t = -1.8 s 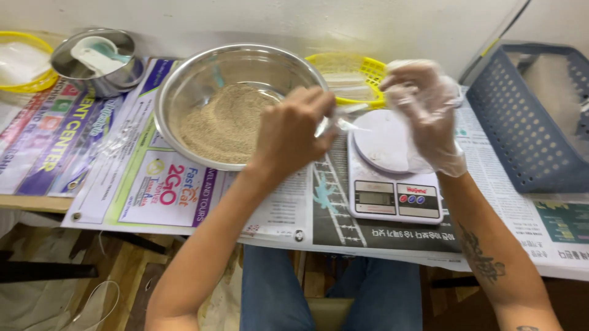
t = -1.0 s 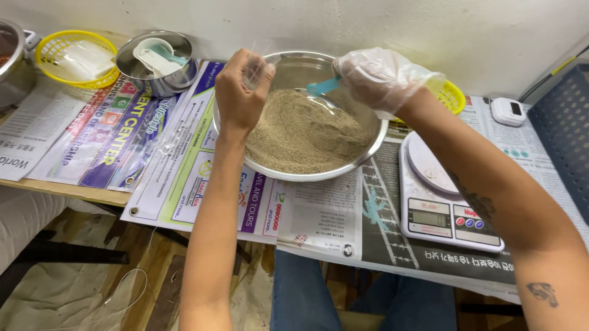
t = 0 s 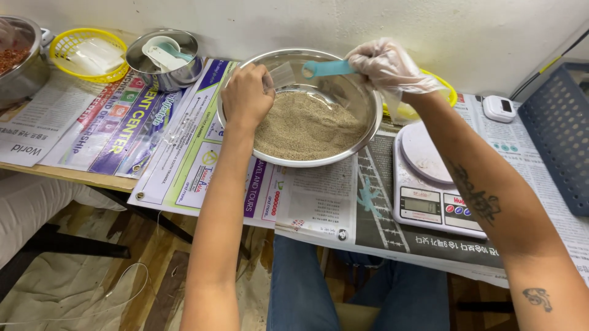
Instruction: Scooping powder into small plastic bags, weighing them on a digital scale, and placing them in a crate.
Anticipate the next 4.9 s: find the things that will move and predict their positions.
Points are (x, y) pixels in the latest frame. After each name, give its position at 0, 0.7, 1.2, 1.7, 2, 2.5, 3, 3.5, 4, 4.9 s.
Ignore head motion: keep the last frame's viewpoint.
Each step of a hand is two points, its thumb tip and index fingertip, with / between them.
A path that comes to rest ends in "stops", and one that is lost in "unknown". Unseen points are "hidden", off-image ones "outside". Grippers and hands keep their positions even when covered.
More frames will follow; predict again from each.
blue plastic measuring scoop: (329, 68) (304, 68) (306, 63) (307, 67) (321, 59) (327, 128) (336, 131) stops
small clear plastic bag: (280, 76) (279, 75) (279, 79) (282, 81) (280, 78) (286, 73) (461, 101) (463, 142) (445, 139) (444, 145)
left hand: (268, 90)/(268, 86) (300, 89)/(284, 89) (282, 67)/(291, 89) (289, 73)/(295, 91) (268, 61)/(288, 93) (288, 61)/(305, 75) (456, 87)/(478, 94) (467, 111)/(457, 120) (437, 119)/(429, 129) (435, 118)/(429, 119)
right hand: (353, 61)/(344, 69) (331, 58)/(321, 62) (338, 56)/(326, 59) (335, 54)/(325, 62) (353, 56)/(343, 61) (344, 123)/(352, 123) (466, 118)/(458, 95) (482, 142)/(482, 128) (476, 129)/(470, 125) (454, 124)/(453, 116)

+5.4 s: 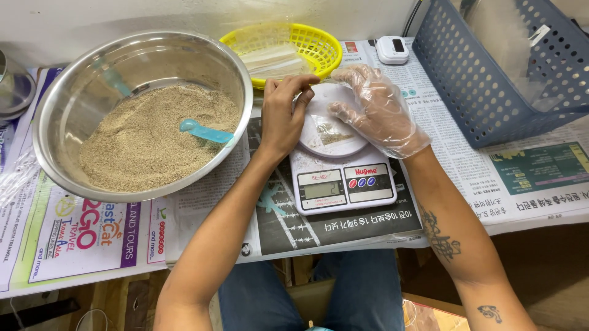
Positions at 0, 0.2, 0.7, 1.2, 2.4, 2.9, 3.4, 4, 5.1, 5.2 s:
small clear plastic bag: (329, 123) (328, 121) (328, 121) (329, 120) (334, 122) (333, 126) (333, 126) (311, 119) (326, 105) (327, 98)
left hand: (313, 90)/(320, 80) (311, 89)/(314, 73) (314, 91)/(305, 70) (315, 88)/(309, 75) (331, 113)/(319, 90) (331, 104)/(318, 85) (325, 99)/(314, 86) (298, 102)/(293, 84) (323, 111)/(321, 88) (324, 104)/(319, 83)
right hand: (323, 104)/(332, 79) (328, 102)/(333, 95) (332, 97)/(338, 101) (336, 94)/(345, 77) (330, 107)/(335, 81) (354, 99)/(363, 71) (353, 99)/(361, 74) (344, 98)/(347, 84) (331, 92)/(337, 80) (331, 98)/(338, 80)

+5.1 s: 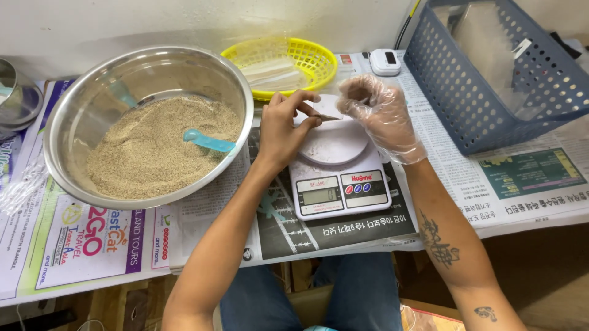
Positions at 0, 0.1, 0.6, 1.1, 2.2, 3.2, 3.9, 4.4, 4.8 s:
small clear plastic bag: (322, 114) (323, 108) (319, 117) (314, 124) (572, 38) (492, 104) hidden hidden hidden
left hand: (320, 119)/(318, 98) (320, 114)/(316, 94) (316, 101)/(319, 100) (303, 102)/(305, 123) (555, 15)/(560, 15) (435, 8)/(441, 6) (389, 55)/(377, 59) (379, 58)/(372, 57) (369, 55)/(381, 46)
right hand: (327, 103)/(333, 91) (327, 108)/(334, 91) (323, 118)/(326, 89) (332, 114)/(318, 112) (581, 40)/outside (507, 105)/(507, 105) (516, 93)/(512, 92) (523, 84)/(517, 79) (533, 66)/(525, 60)

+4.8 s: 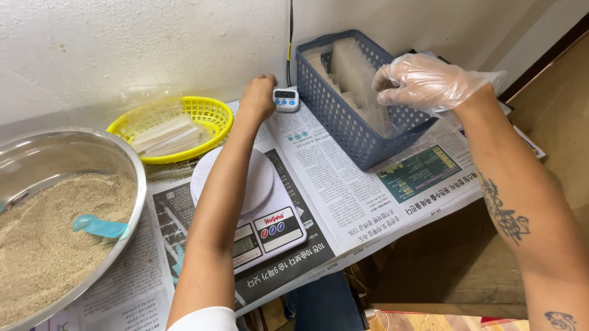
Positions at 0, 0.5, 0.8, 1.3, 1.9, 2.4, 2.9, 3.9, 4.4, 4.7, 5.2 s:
small clear plastic bag: hidden hidden hidden hidden hidden (190, 92) (212, 137) (191, 149) (193, 150) (200, 156) (203, 162)
left hand: (263, 100)/(273, 89) (288, 111)/(275, 87) (280, 97)/(270, 83) (180, 118)/(181, 117) (171, 110)/(176, 116) (197, 89)/(183, 100) (204, 136)/(174, 120) (192, 162)/(194, 172) (189, 163)/(195, 174) (197, 165)/(198, 160) (206, 171)/(192, 143)
right hand: (382, 98)/(378, 92) (371, 109)/(366, 107) (352, 99)/(347, 99) (227, 149)/(231, 143) (203, 166)/(202, 165) (222, 140)/(220, 124) (225, 126)/(228, 135) (204, 153)/(209, 138) (204, 156)/(205, 130) (197, 172)/(202, 154) (197, 181)/(197, 156)

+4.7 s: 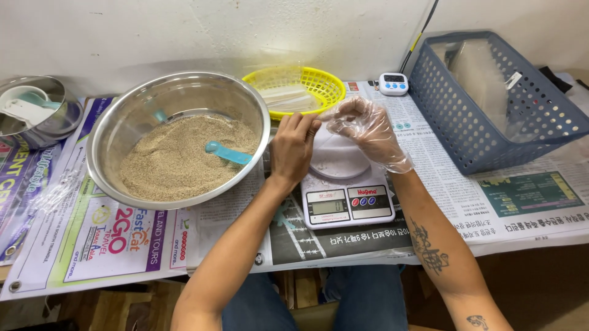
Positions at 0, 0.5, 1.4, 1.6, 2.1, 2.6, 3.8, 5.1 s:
blue plastic measuring scoop: (229, 154) (229, 154) (229, 154) (229, 154) (201, 114) (229, 121) (181, 102) (191, 99)
small clear plastic bag: (327, 115) (331, 119) (169, 93) (146, 90) (142, 103) (157, 106) (128, 98) (159, 105)
left hand: (321, 123)/(319, 120) (323, 131)/(324, 102) (191, 110)/(181, 81) (162, 104)/(143, 76) (142, 109)/(127, 86) (151, 113)/(141, 93) (129, 108)/(115, 88) (161, 122)/(154, 110)
right hand: (323, 127)/(331, 113) (327, 133)/(334, 111) (159, 109)/(149, 78) (194, 146)/(195, 135) (222, 112)/(229, 116) (235, 111)/(243, 121) (180, 92)/(194, 99) (199, 92)/(204, 96)

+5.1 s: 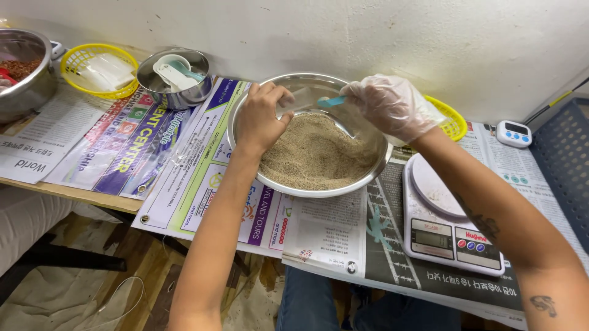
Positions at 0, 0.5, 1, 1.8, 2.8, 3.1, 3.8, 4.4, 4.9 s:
blue plastic measuring scoop: (334, 101) (332, 114) (346, 97) (310, 66) (344, 159) (344, 159) (344, 159) (333, 133) (341, 131)
small clear plastic bag: (296, 99) (295, 103) (297, 104) (280, 110) (337, 104) (397, 125) (336, 112) (311, 105) (309, 111)
left hand: (292, 114)/(291, 102) (292, 115)/(286, 106) (293, 120)/(286, 107) (261, 86)/(298, 106) (343, 85)/(361, 101) (406, 99)/(419, 117) (344, 129)/(339, 115) (315, 116)/(304, 96) (312, 118)/(306, 112)
right hand: (348, 98)/(348, 101) (350, 105)/(338, 106) (369, 88)/(356, 86) (346, 58)/(330, 53) (390, 135)/(383, 117) (443, 152)/(434, 134) (369, 156)/(367, 153) (328, 162)/(343, 156) (355, 112)/(364, 125)

